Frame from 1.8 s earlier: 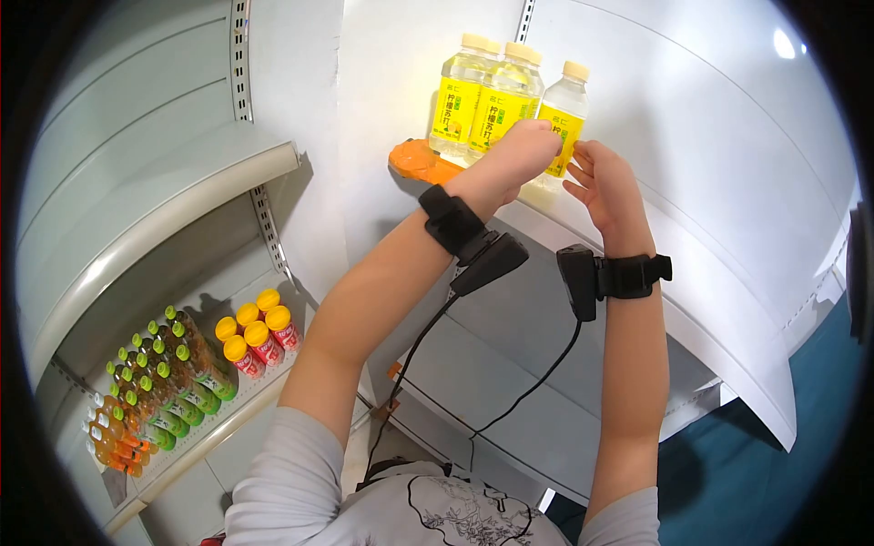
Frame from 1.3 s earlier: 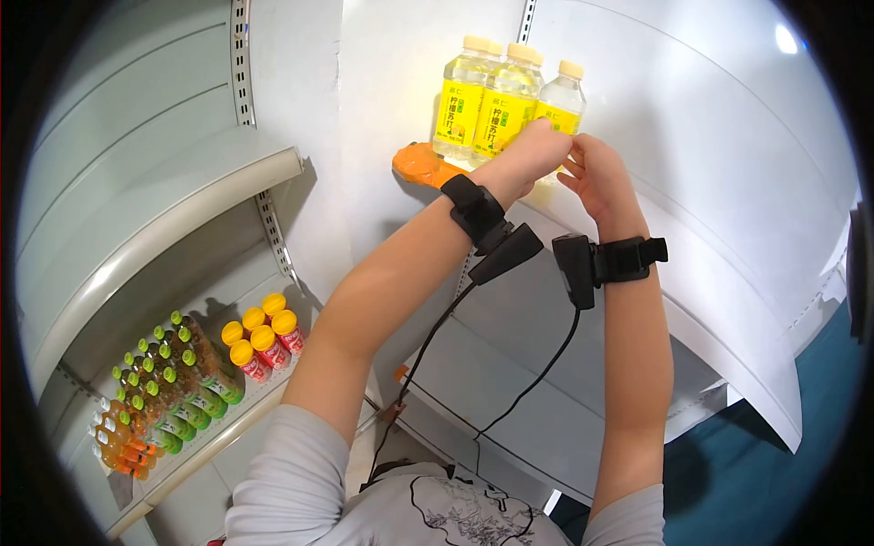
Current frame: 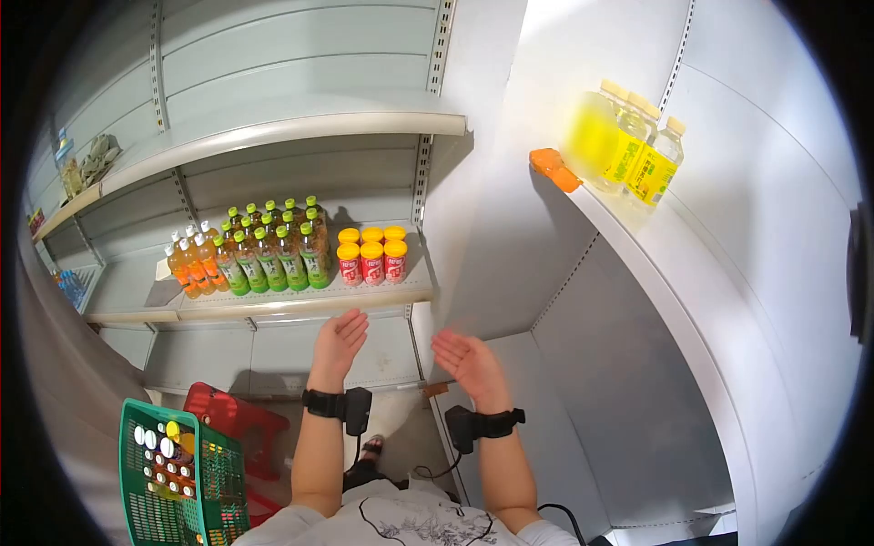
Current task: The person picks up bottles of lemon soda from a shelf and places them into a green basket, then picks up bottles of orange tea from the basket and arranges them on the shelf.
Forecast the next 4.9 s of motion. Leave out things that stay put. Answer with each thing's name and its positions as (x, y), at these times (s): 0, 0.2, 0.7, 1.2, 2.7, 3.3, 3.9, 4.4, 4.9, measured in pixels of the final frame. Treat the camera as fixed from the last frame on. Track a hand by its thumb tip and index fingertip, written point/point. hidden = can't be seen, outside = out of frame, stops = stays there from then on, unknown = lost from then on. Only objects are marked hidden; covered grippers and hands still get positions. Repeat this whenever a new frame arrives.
lemon soda bottle with yellow label: hidden hidden (153, 486) (153, 486) (154, 490) (156, 491) (147, 494) (126, 495) (136, 468)
left hand: (340, 320)/(356, 312) (324, 337)/(341, 329) (212, 387)/(224, 377) (148, 435)/(153, 425) (146, 492)/(150, 491) (148, 490)/(151, 490) (137, 494)/(138, 497) (119, 502)/(119, 499) (121, 467)/(123, 460)
right hand: (465, 335)/(443, 332) (437, 342)/(416, 342) (278, 369)/(269, 374) (173, 411)/(175, 418) (146, 490)/(150, 494) (149, 489)/(150, 494) (137, 485)/(140, 492) (111, 482)/(117, 488) (120, 446)/(124, 453)

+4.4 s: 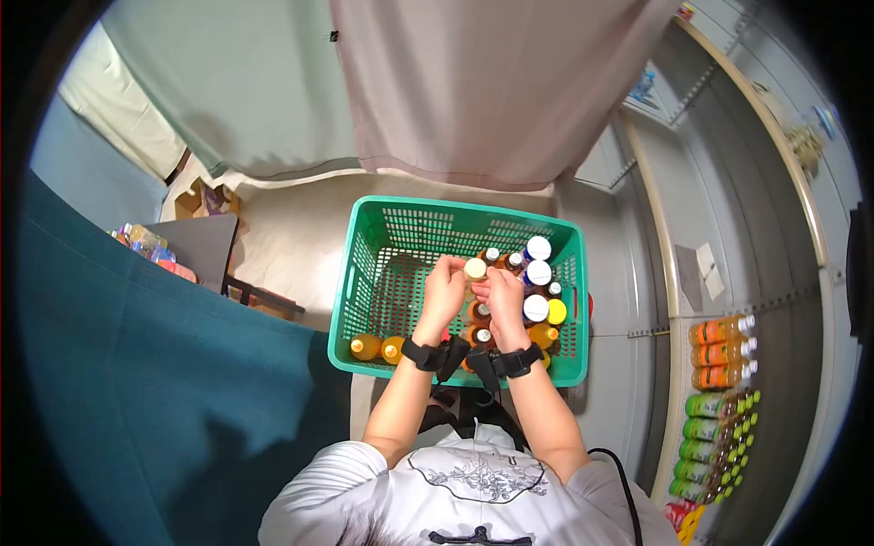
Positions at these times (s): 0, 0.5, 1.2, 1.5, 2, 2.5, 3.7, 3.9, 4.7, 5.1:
lemon soda bottle with yellow label: (474, 283) (542, 367) outside hidden hidden hidden hidden hidden hidden hidden
left hand: (458, 274)/(461, 267) (539, 341)/(549, 345) outside unknown
right hand: (492, 268)/(483, 274) (578, 367)/(566, 366) outside unknown

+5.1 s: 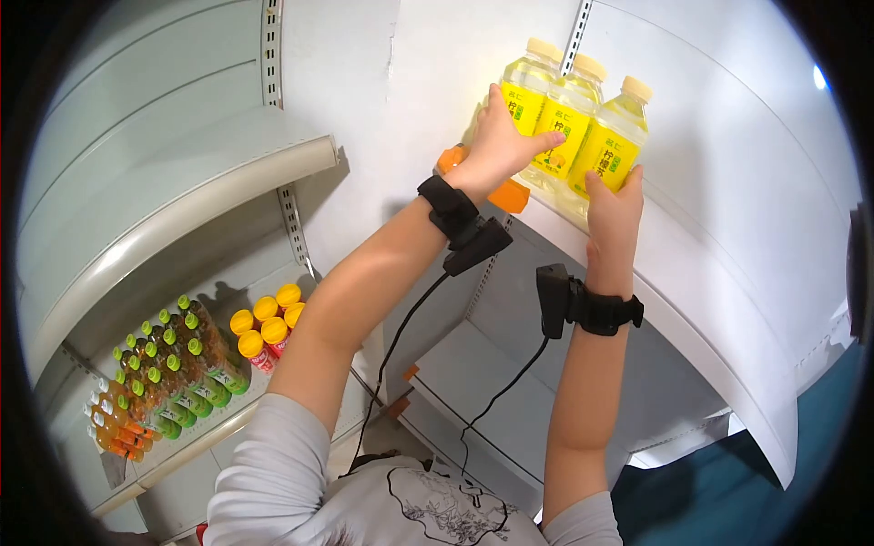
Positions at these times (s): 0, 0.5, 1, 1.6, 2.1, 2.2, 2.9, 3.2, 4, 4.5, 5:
left hand: (555, 139)/(501, 94) (549, 143)/(496, 93) (407, 268)/(422, 264) (227, 505)/(229, 496) (160, 532)/(160, 526) outside/(142, 542) unknown
right hand: (588, 170)/(611, 160) (588, 171)/(613, 162) (585, 270)/(578, 250) (267, 459)/(262, 459) (182, 507)/(182, 509) (169, 523)/(172, 525) (119, 475)/(122, 481) (114, 465)/(118, 472) unknown

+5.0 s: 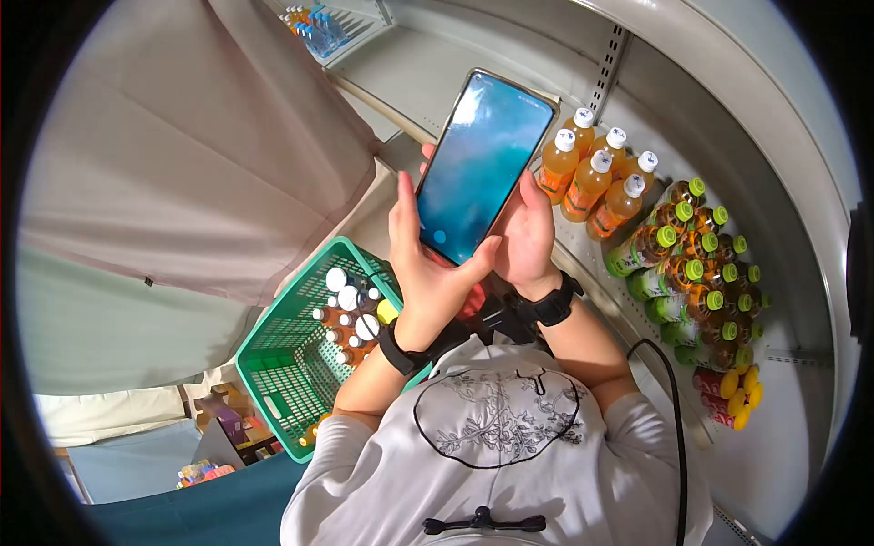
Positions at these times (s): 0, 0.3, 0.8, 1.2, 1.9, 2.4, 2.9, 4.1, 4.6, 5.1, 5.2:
smartphone: (482, 167) (488, 164) outside outside outside outside outside hidden hidden hidden hidden
clear star-patterned water bottle with blue lid: outside outside outside outside outside outside outside (346, 268) (411, 348) (409, 320) (408, 323)
yellow cone cap with blue star top: hidden hidden hidden hidden hidden hidden hidden (301, 250) (410, 394) (383, 323) (377, 327)
left hand: (491, 242)/(403, 174) (488, 235)/(417, 166) outside outside outside outside outside (409, 303)/(373, 277) (415, 339)/(352, 309) (425, 340)/(368, 311) (423, 343)/(371, 310)
right hand: (537, 163)/(463, 140) (553, 174)/(480, 142) (565, 194)/(527, 162) (588, 202)/(556, 183) (577, 189)/(552, 182) (582, 194)/(559, 187) (617, 222)/(599, 216) (539, 212)/(525, 212) (515, 214)/(506, 211) (430, 322)/(414, 274) (433, 322)/(405, 283)

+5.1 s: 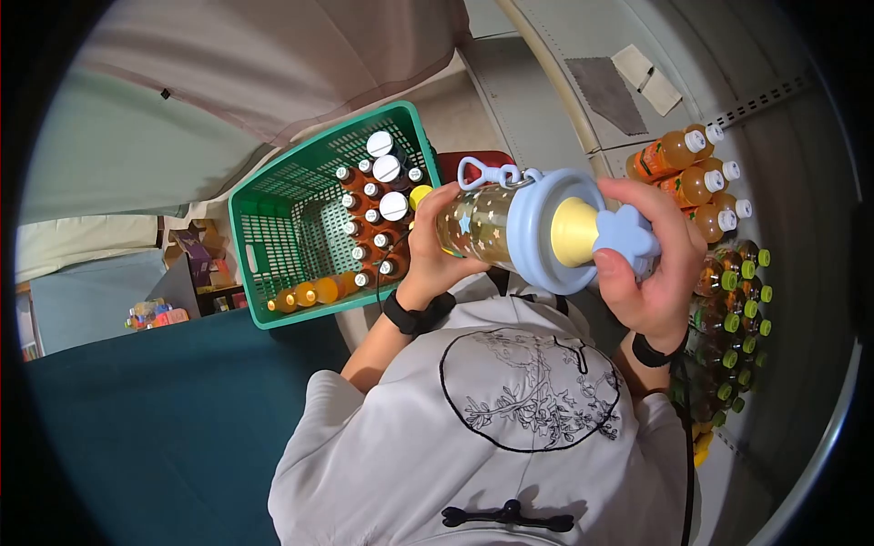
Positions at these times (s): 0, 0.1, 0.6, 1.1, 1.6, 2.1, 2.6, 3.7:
clear star-patterned water bottle with blue lid: (505, 227) (501, 229) (500, 240) (475, 248) (462, 244) (411, 291) (345, 369) (291, 407)
yellow cone cap with blue star top: (601, 236) (592, 236) (593, 264) (529, 285) (533, 268) (667, 183) (746, 172) (733, 169)
left hand: (497, 254)/(453, 193) (491, 256)/(456, 194) (476, 264)/(460, 200) (458, 265)/(423, 212) (447, 264)/(413, 212) (429, 281)/(353, 241) (339, 287)/(269, 299) (323, 295)/(254, 310)
right hand: (594, 253)/(614, 188) (597, 255)/(607, 194) (627, 285)/(595, 270) (569, 296)/(577, 226) (610, 287)/(590, 288) (695, 248)/(708, 233) (769, 222)/(782, 189) (769, 212)/(772, 164)

